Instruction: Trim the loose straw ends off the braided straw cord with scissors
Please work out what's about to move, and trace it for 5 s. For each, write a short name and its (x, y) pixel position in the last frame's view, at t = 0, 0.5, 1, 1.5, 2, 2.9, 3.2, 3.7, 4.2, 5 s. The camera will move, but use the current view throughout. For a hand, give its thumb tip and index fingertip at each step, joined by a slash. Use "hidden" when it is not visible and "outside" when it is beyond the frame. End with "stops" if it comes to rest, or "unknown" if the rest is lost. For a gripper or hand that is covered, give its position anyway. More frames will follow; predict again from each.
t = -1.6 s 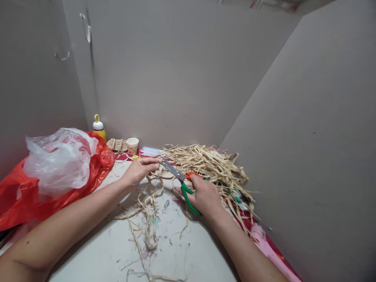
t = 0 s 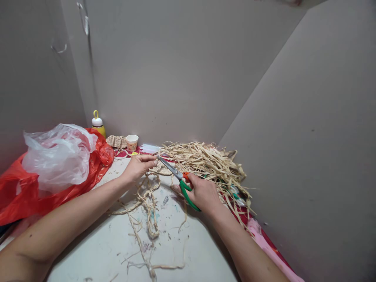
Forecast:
scissors with green and orange handles: (180, 177) (180, 178) (197, 154) (215, 117) (220, 74) (299, 60) outside (367, 42) (191, 138) (173, 166)
braided straw cord: (149, 199) (150, 200) (151, 203) (146, 185) (142, 156) (189, 140) (206, 141) (145, 52) (125, 162) (134, 201)
left hand: (161, 164)/(158, 161) (161, 166)/(160, 163) (168, 172)/(171, 166) (161, 164)/(166, 162) (149, 154)/(154, 161) (160, 148)/(170, 153) (203, 174)/(200, 177) (133, 57)/(127, 62) (131, 176)/(136, 157) (151, 185)/(149, 185)
right hand: (180, 185)/(187, 184) (179, 184)/(186, 184) (178, 165)/(181, 165) (187, 134)/(198, 131) (186, 99)/(202, 94) (243, 80)/(258, 83) (277, 50)/(302, 47) (275, 73)/(294, 72) (175, 147)/(181, 145) (166, 176)/(171, 175)

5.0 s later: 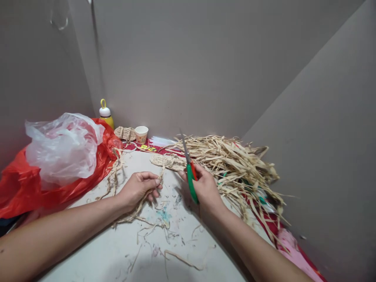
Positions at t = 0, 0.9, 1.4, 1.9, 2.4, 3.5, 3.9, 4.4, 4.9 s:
scissors with green and orange handles: (189, 163) (187, 195) (187, 194) (188, 196) (194, 193) (192, 194) stops
left hand: (162, 183)/(160, 183) (162, 185)/(162, 181) (161, 186)/(164, 181) (160, 186)/(161, 185) (162, 184)/(162, 179) (162, 182)/(162, 175) (162, 184)/(162, 177) stops
right hand: (179, 174)/(186, 172) (187, 204)/(194, 197) (188, 205)/(195, 198) (191, 206)/(199, 202) (191, 203)/(198, 198) (191, 204)/(198, 200) (191, 203)/(200, 200) (193, 202)/(202, 203) (189, 205)/(198, 199)

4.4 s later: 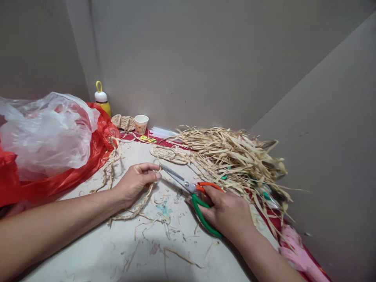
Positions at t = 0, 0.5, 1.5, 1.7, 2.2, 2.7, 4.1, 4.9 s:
braided straw cord: (146, 194) (146, 194) (144, 193) (144, 193) (145, 196) (144, 193) (141, 195) (138, 193)
left hand: (162, 177)/(160, 170) (162, 175)/(159, 169) (161, 176)/(158, 171) (161, 176)/(157, 172) (161, 178)/(158, 174) (159, 174)/(162, 163) (161, 178)/(169, 172) (156, 175)/(162, 169)

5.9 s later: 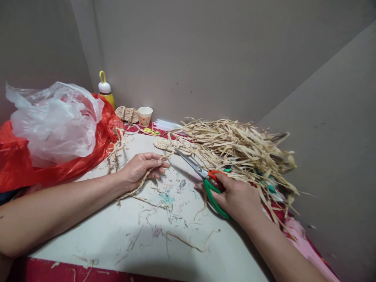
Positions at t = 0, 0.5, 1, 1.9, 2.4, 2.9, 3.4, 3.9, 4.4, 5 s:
scissors with green and orange handles: (203, 174) (201, 177) (197, 179) (196, 180) (202, 176) (199, 177) (199, 177) (203, 173) (199, 176) (198, 179)
left hand: (164, 163)/(164, 161) (163, 164)/(160, 159) (165, 166)/(162, 162) (165, 165)/(162, 162) (163, 160)/(163, 159) (167, 166)/(169, 164) (171, 169)/(170, 172) (171, 170)/(173, 162) (166, 164)/(163, 160) (163, 166)/(166, 162)
right hand: (205, 183)/(213, 179) (203, 188)/(211, 184) (202, 187)/(209, 180) (201, 187)/(210, 190) (202, 187)/(211, 185) (199, 189)/(207, 180) (204, 185)/(212, 184) (206, 181)/(214, 180) (200, 189)/(207, 181) (200, 187)/(208, 184)

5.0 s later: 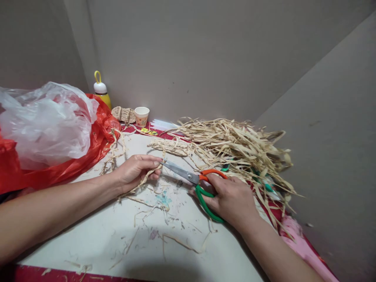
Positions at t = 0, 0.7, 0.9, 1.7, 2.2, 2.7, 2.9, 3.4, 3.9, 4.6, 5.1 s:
scissors with green and orange handles: (194, 179) (216, 169) (222, 169) (256, 168) (217, 175) (200, 173) (199, 173) (203, 173) (202, 177) (201, 175) (199, 176)
braided straw cord: (146, 177) (155, 188) (166, 201) (182, 194) (162, 166) (155, 156) (154, 156) (157, 162) (153, 156) (158, 162) (158, 163)
left hand: (158, 166)/(162, 162) (171, 179)/(171, 173) (182, 199)/(176, 194) (185, 198)/(183, 199) (167, 171)/(162, 167) (150, 163)/(159, 161) (148, 162)/(157, 162) (159, 162)/(159, 167) (157, 158)/(158, 160) (160, 166)/(166, 165) (161, 165)/(167, 161)
right hand: (197, 188)/(205, 184) (194, 185)/(201, 191) unknown

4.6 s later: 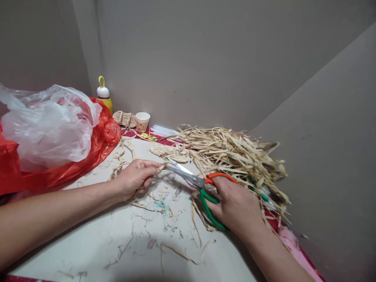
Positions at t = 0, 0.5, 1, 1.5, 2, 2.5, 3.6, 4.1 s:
braided straw cord: (159, 168) (159, 169) (149, 174) (150, 177) (151, 178) (151, 180) (152, 179) (154, 170)
left hand: (161, 172)/(167, 171) (162, 172)/(168, 167) (156, 170)/(164, 163) (160, 168)/(160, 166) (161, 170)/(161, 169) (162, 171)/(162, 170) (162, 171)/(163, 167) (164, 170)/(161, 165)
right hand: (203, 193)/(208, 181) (203, 192)/(209, 187) (201, 193)/(209, 190) (201, 195)/(205, 187) (201, 194)/(207, 188) (198, 195)/(207, 188) (198, 196)/(208, 195) (198, 195)/(208, 192)

